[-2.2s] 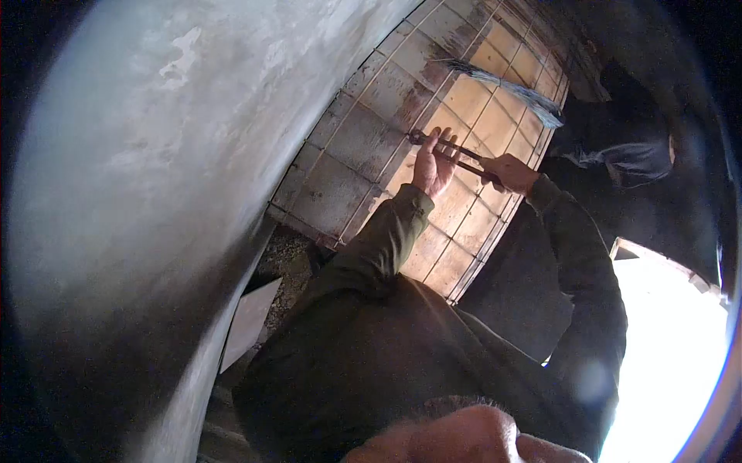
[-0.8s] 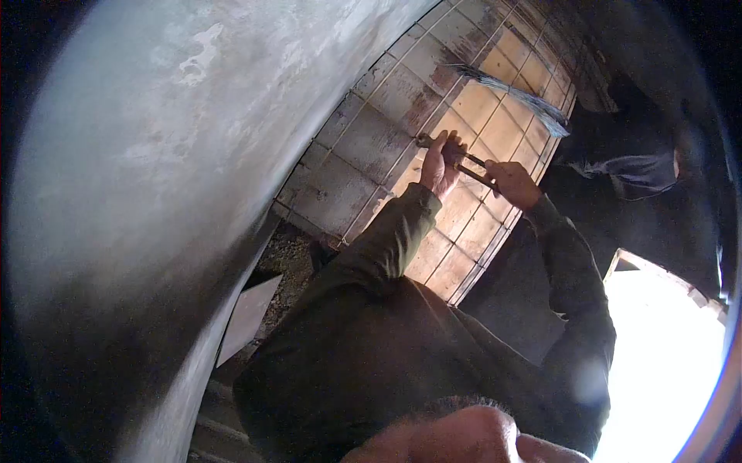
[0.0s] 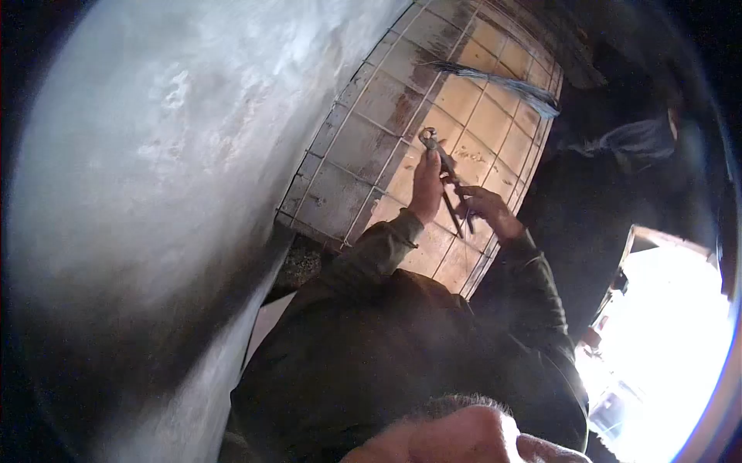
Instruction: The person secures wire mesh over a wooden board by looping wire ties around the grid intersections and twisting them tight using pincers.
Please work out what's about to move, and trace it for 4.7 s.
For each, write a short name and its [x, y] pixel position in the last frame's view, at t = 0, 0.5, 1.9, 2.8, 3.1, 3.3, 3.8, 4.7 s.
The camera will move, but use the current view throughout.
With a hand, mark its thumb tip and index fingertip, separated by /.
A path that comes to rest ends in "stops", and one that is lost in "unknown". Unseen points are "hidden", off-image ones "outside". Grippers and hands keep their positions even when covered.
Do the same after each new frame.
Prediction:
metal pincers: [446, 176] [485, 213] [478, 205] [503, 220] [475, 229] [439, 205] [495, 227] [453, 157]
thin wire tie: hidden [473, 187] hidden [454, 234] [477, 258] [461, 254] [442, 210] [407, 140]
left hand: [433, 152]/[444, 143] [434, 152]/[448, 135] [423, 122]/[441, 112] [445, 131]/[465, 145] [418, 159]/[433, 157] [378, 145]/[394, 138] [443, 162]/[457, 151] [385, 138]/[397, 134]
right hand: [471, 198]/[458, 193] [491, 204]/[479, 202] [429, 257]/[418, 250] [473, 236]/[465, 239] [499, 250]/[498, 234] [494, 243]/[484, 226] [482, 243]/[496, 214] [453, 168]/[466, 151]

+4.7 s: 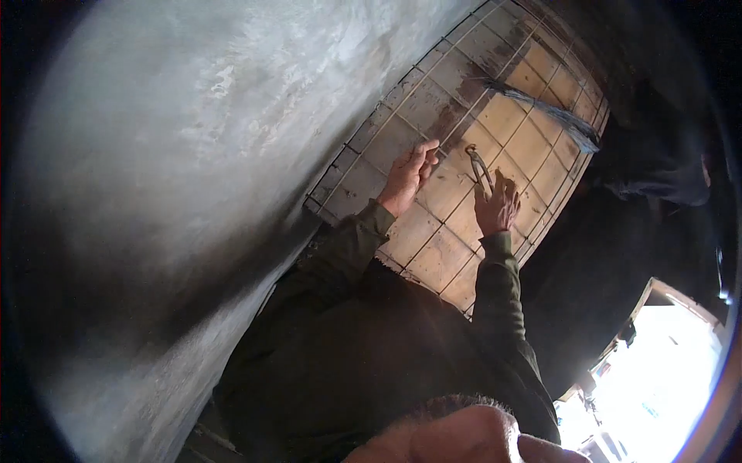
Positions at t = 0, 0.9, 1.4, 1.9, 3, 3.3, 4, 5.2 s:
thin wire tie: [442, 152] [431, 165] [430, 153] [410, 112] [398, 110] stops
left hand: [420, 146]/[434, 144] [412, 143]/[421, 143] [405, 140]/[412, 143] [384, 124]/[379, 121] [385, 119]/[386, 118] [380, 117]/[379, 114] [382, 121]/[375, 117] [387, 113]/[389, 113]
right hand: [484, 187]/[499, 172] [450, 177]/[450, 170] [450, 159]/[448, 153] [438, 112]/[433, 110] [416, 111]/[414, 108] [414, 110]/[412, 107] [416, 109]/[413, 107] [411, 113]/[410, 112]

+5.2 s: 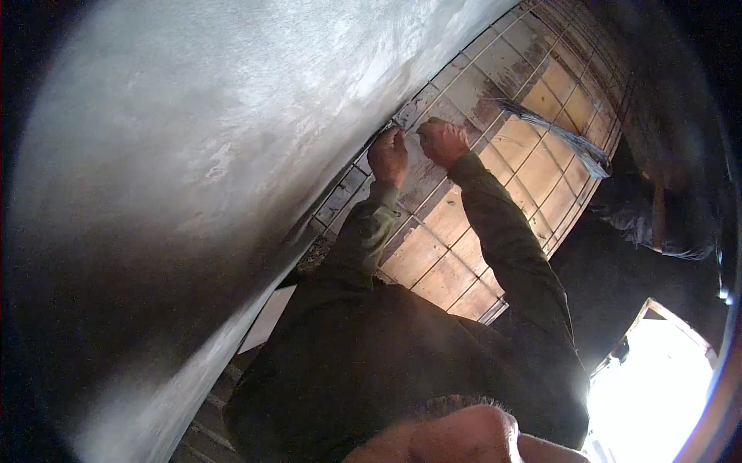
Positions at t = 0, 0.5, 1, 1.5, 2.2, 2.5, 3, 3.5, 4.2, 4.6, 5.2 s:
thin wire tie: [408, 131] [406, 130] [407, 129] [414, 136] [414, 124] [417, 137] [419, 118] [417, 136] [429, 136] [420, 135] [412, 134]
right hand: [424, 136]/[423, 134] [409, 134]/[412, 127] [411, 131]/[416, 128] [425, 144]/[428, 141] [422, 113]/[429, 111] [423, 141]/[432, 140] [433, 105]/[441, 107] [463, 203]/[463, 199] [506, 166]/[508, 170] [509, 122]/[495, 120] [494, 202]/[508, 194]

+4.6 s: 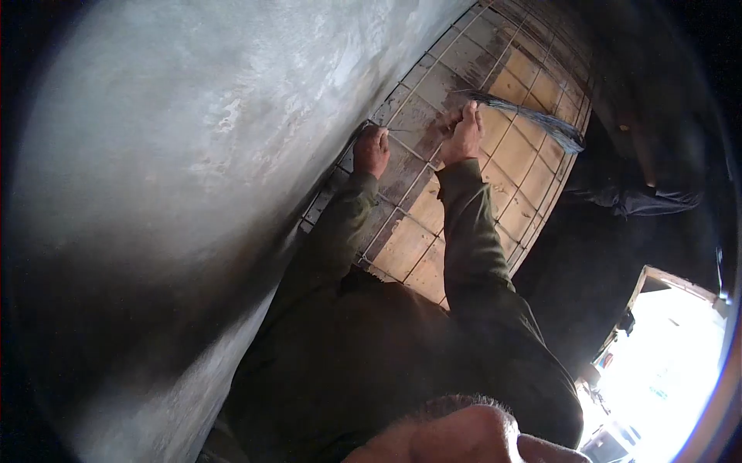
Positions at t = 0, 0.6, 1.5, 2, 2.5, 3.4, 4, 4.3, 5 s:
metal pincers: [471, 182] [471, 182] [471, 120] [423, 121] [419, 129] [415, 129] [420, 128] [427, 131] [425, 125]
thin wire tie: [395, 130] [388, 130] [386, 131] [382, 127] [383, 130] [380, 131] [380, 129] hidden hidden
left hand: [385, 133]/[385, 131] [385, 135]/[386, 130] [405, 134]/[411, 136] [406, 141]/[414, 142] [406, 144]/[416, 151] [422, 139]/[412, 113] [424, 133]/[420, 117] [441, 133]/[436, 127] [429, 123]/[424, 119]
right hand: [475, 105]/[462, 105] [474, 184]/[486, 176] [468, 124]/[462, 110] [405, 121]/[414, 117] [405, 127]/[411, 122] [424, 148]/[428, 137] [433, 135]/[445, 126] [444, 139]/[437, 134] [432, 130]/[449, 125]

